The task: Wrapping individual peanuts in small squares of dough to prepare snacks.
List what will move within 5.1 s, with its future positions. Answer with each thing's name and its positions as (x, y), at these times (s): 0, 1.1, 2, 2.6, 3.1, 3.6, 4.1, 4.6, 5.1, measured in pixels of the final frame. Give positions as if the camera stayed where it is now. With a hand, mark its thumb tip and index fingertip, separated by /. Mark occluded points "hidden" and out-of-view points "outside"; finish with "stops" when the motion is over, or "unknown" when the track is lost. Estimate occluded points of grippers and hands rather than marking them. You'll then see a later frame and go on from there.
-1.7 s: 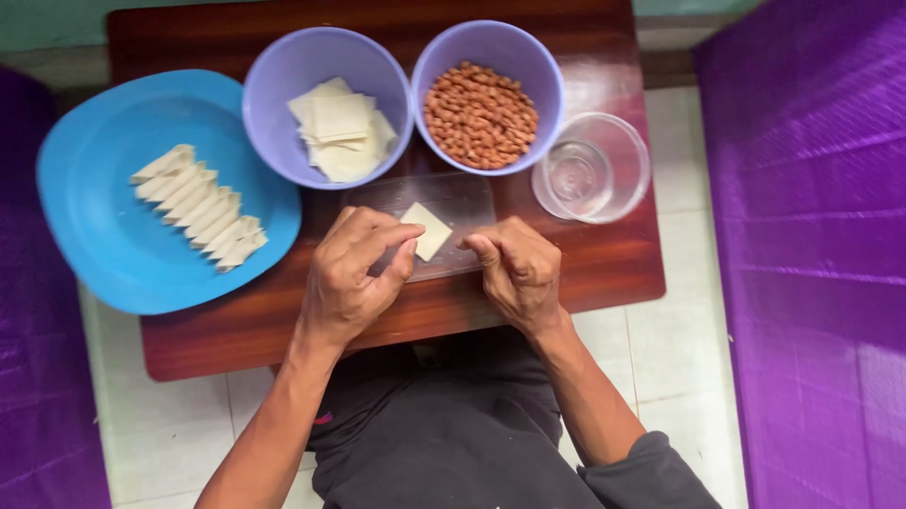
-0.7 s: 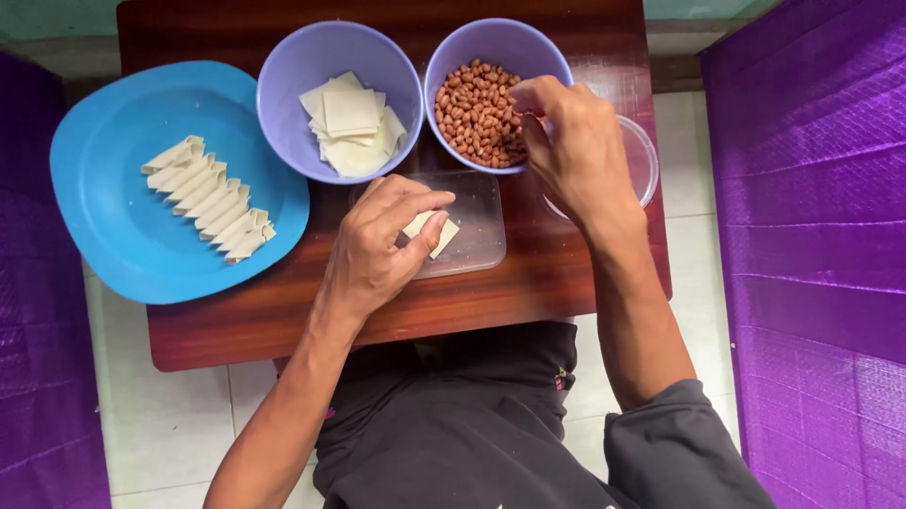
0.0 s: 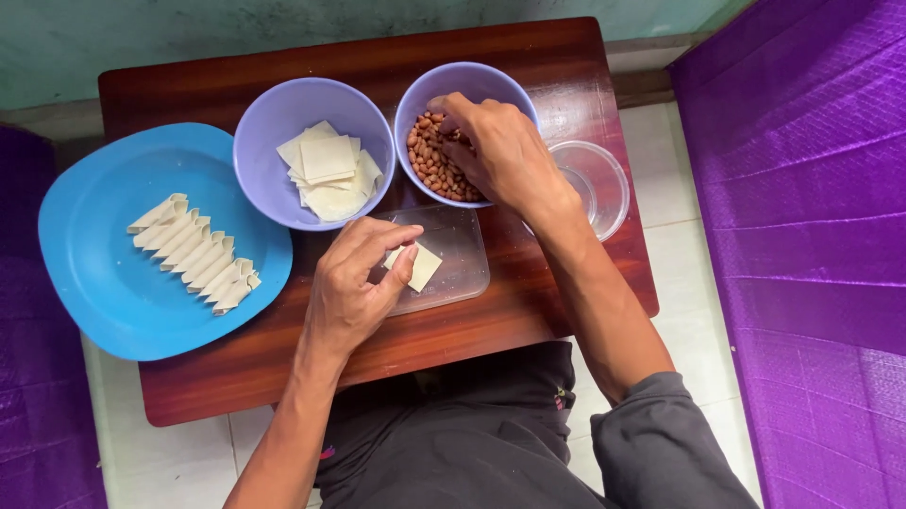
small dough square wrapper: (416, 266) (416, 266) (416, 266) (416, 266) (416, 266) (407, 266) (405, 259) stops
left hand: (415, 254)/(418, 231) (400, 257)/(403, 240) (398, 258)/(402, 243) (397, 261)/(400, 246) (391, 286)/(393, 274) (411, 294)/(411, 284) (412, 284)/(411, 278) stops
right hand: (449, 148)/(437, 107) (484, 119)/(456, 78) (454, 121)/(443, 90) (474, 124)/(460, 80) (432, 280)/(418, 262) (424, 287)/(415, 254) (423, 282)/(411, 248) (422, 281)/(407, 244) (424, 281)/(402, 230)

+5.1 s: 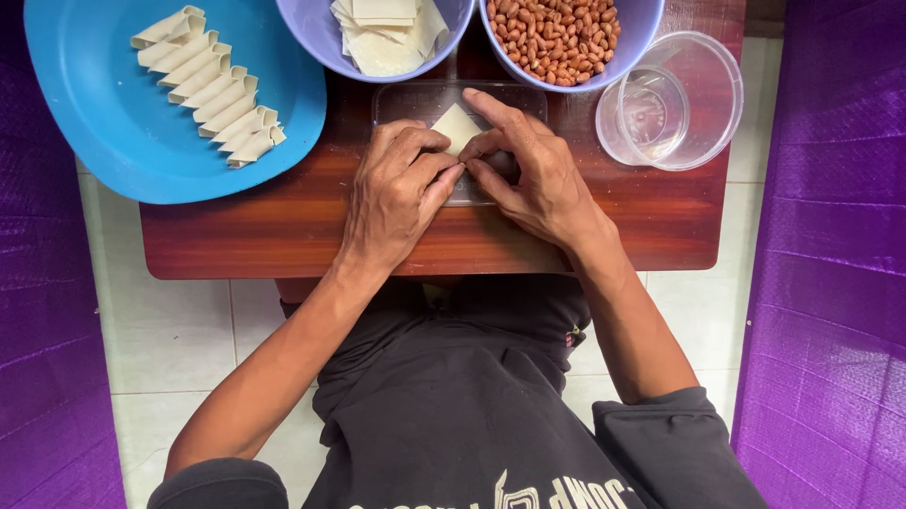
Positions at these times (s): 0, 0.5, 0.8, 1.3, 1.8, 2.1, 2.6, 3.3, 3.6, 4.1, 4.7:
right hand: (474, 169)/(470, 93) (474, 166)/(463, 97) (481, 160)/(477, 88) (493, 151)/(495, 86) (469, 163)/(472, 100) (470, 155)/(464, 97) (471, 161)/(455, 96) (470, 168)/(457, 99) (469, 164)/(455, 100) (473, 159)/(458, 105) (469, 153)/(461, 92)

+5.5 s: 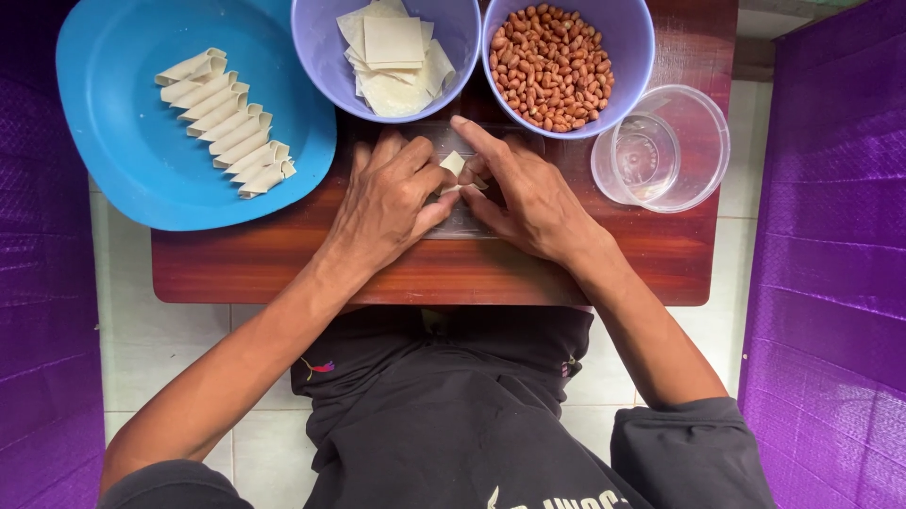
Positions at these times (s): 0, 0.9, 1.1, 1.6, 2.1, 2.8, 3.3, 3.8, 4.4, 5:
small dough square wrapper: (454, 175) (459, 166) (460, 167) (452, 165) (451, 173) (468, 196) (627, 203) (649, 203) (660, 209) (681, 236)
left hand: (458, 194)/(446, 187) (455, 185)/(443, 177) (453, 180)/(445, 173) (451, 178)/(445, 164) (446, 212)/(449, 207) (464, 193)/(474, 219) (633, 208)/(621, 223) (651, 206)/(641, 222) (663, 210)/(652, 228) (681, 236)/(670, 253)
right hand: (468, 194)/(459, 124) (470, 180)/(461, 127) (469, 181)/(459, 130) (465, 175)/(455, 122) (465, 176)/(471, 125) (527, 211)/(587, 169) (725, 209)/(723, 187) (726, 189)/(679, 183) (803, 268)/(721, 220) (733, 292)/(686, 233)

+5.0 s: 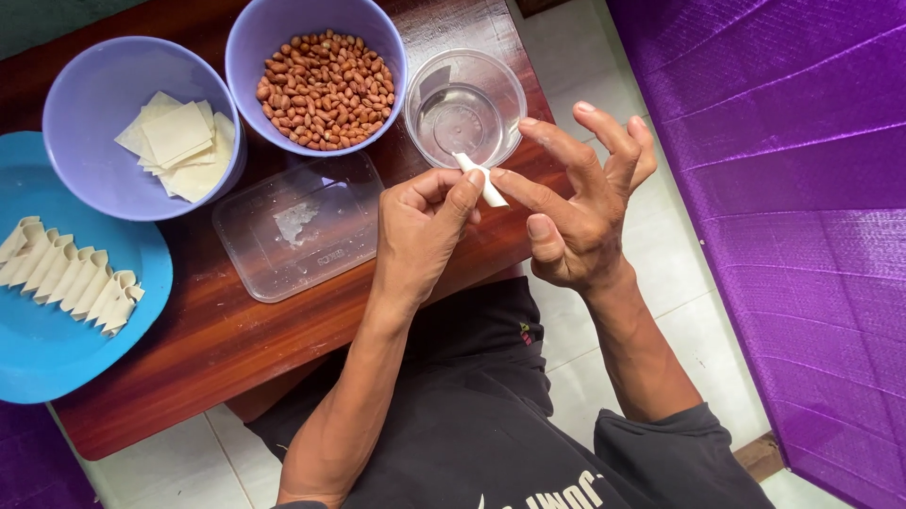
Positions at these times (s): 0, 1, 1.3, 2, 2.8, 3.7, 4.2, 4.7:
small dough square wrapper: (481, 180) (469, 189) (440, 204) (220, 295) outside outside outside outside
left hand: (477, 181)/(486, 198) (479, 187)/(476, 193) (459, 209)/(447, 199) (260, 290)/(243, 272) outside outside outside outside
right hand: (528, 211)/(486, 175) (522, 222)/(510, 153) (459, 235)/(495, 172) (239, 302)/(206, 237) outside outside stops

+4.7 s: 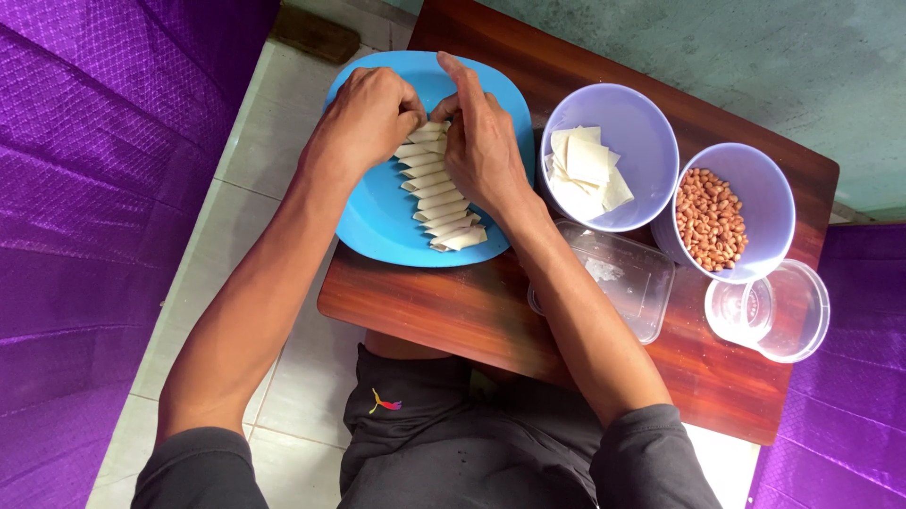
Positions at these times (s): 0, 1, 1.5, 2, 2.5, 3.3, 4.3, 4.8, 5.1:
small dough square wrapper: (430, 124) (434, 123) (432, 119) (428, 118) (428, 116) (429, 119) (406, 125) stops
small dough square wrapper: hidden hidden hidden hidden hidden hidden (621, 174) (642, 159) (734, 241)
left hand: (409, 119)/(413, 120) (414, 118)/(417, 114) (412, 114)/(416, 111) (409, 110)/(412, 108) (410, 115)/(412, 111) (412, 113)/(415, 110) (613, 174)/(601, 167) (639, 152)/(622, 154) (726, 223)/(722, 219)
right hand: (460, 123)/(440, 59) (475, 242)/(467, 238) (469, 245)/(467, 243) (481, 253)/(472, 235) (480, 246)/(473, 229) (479, 244)/(472, 227) (767, 225)/(753, 195) (816, 233)/(801, 202) (834, 267)/(775, 268)

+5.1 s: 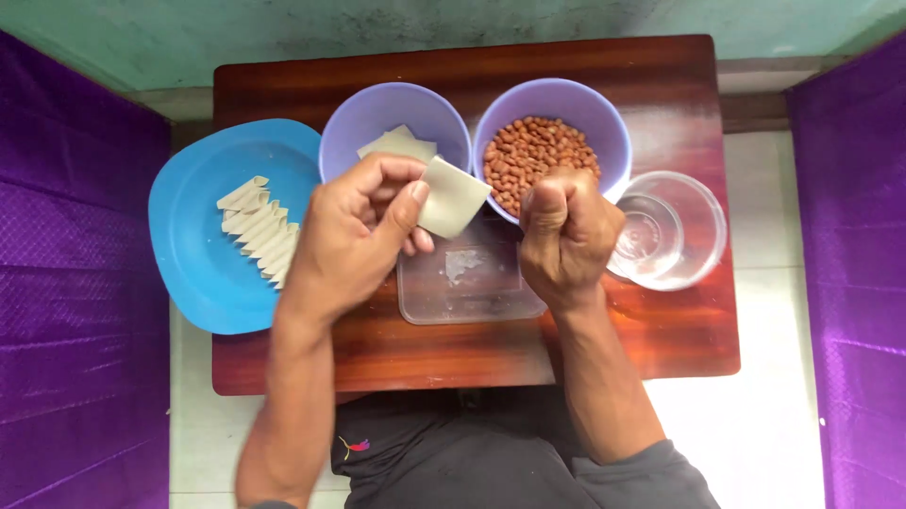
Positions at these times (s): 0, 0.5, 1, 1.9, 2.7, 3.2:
small dough square wrapper: (450, 198) (552, 323) (527, 350) (523, 361) (512, 297) (503, 285)
left hand: (417, 188)/(434, 180) (539, 322)/(555, 328) (543, 336)/(537, 304) (544, 334)/(517, 355) (492, 264)/(496, 285) (484, 259)/(494, 301)
right hand: (543, 185)/(518, 204) (635, 326)/(602, 279) (566, 337)/(585, 294) (553, 318)/(579, 280) (546, 263)/(580, 233) (540, 259)/(561, 214)

